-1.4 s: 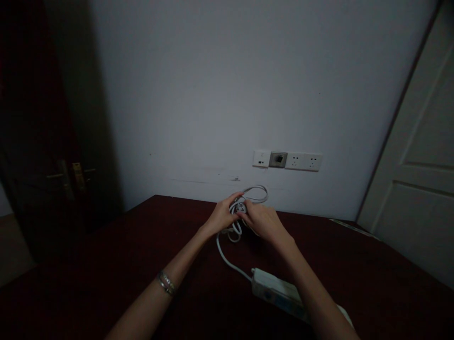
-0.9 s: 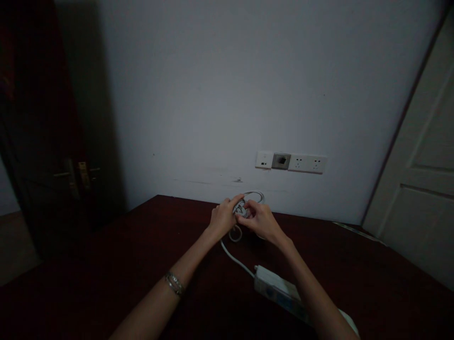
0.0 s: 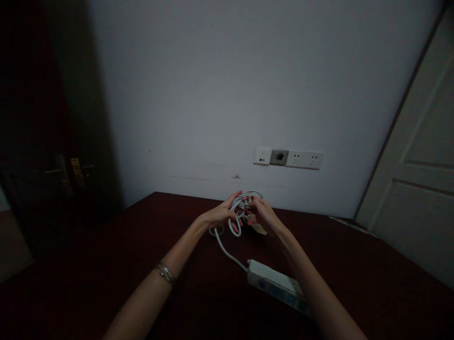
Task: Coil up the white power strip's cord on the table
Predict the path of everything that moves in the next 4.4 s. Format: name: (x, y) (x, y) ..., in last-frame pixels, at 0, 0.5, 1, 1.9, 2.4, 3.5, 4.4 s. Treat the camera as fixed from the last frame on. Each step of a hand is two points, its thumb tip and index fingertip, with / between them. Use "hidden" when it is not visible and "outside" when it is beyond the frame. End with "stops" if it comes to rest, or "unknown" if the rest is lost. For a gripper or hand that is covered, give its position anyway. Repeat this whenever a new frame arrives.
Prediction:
white power strip cord with plug: (239, 208) (248, 214) (256, 216) (253, 197) (250, 191) (245, 193) (242, 197)
left hand: (238, 222)/(242, 192) (246, 224)/(248, 209) (258, 228)/(262, 218) (248, 200)/(252, 202) (242, 196)/(244, 202) (242, 201)/(238, 184) (244, 208)/(246, 190)
right hand: (247, 204)/(244, 201) (255, 210)/(255, 206) (260, 204)/(262, 208) (260, 185)/(263, 180) (262, 185)/(266, 183) (254, 190)/(258, 186) (242, 195)/(250, 189)

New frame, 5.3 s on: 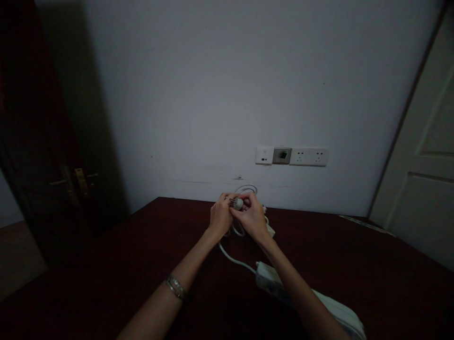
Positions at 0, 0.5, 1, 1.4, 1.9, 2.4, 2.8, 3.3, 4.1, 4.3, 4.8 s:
white power strip cord with plug: (238, 205) (230, 209) (245, 206) (245, 204) (246, 194) (245, 201) (246, 207) (238, 209) (243, 217) (242, 216) (239, 216)
left hand: (234, 207)/(241, 197) (234, 214)/(239, 204) (248, 215)/(249, 202) (245, 214)/(245, 207) (235, 196)/(237, 194) (239, 207)/(244, 205) (241, 213)/(244, 214) (232, 200)/(236, 202) (245, 219)/(249, 208) (245, 220)/(249, 214) (244, 218)/(249, 214)
right hand: (232, 208)/(239, 200) (230, 215)/(234, 205) (251, 193)/(254, 189) (251, 197)/(252, 190) (254, 194)/(257, 185) (250, 194)/(253, 197) (253, 198)/(254, 201) (242, 201)/(249, 198) (240, 205)/(246, 210) (239, 207)/(244, 207) (236, 206)/(238, 203)

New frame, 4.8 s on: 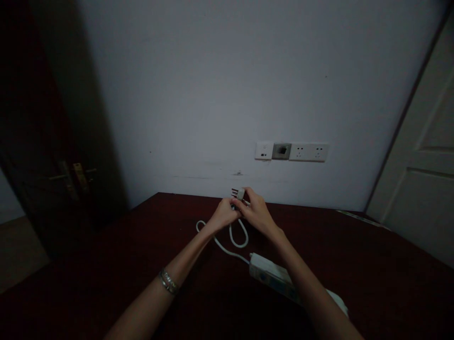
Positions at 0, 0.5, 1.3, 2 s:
white power strip cord with plug: (237, 210) (232, 211) (249, 209) (263, 209)
left hand: (243, 211)/(248, 207) (234, 211)/(237, 207) (237, 223)/(241, 220) (230, 218)/(234, 222)
right hand: (234, 200)/(237, 197) (234, 211)/(233, 206) (257, 194)/(265, 194) (279, 195)/(284, 195)

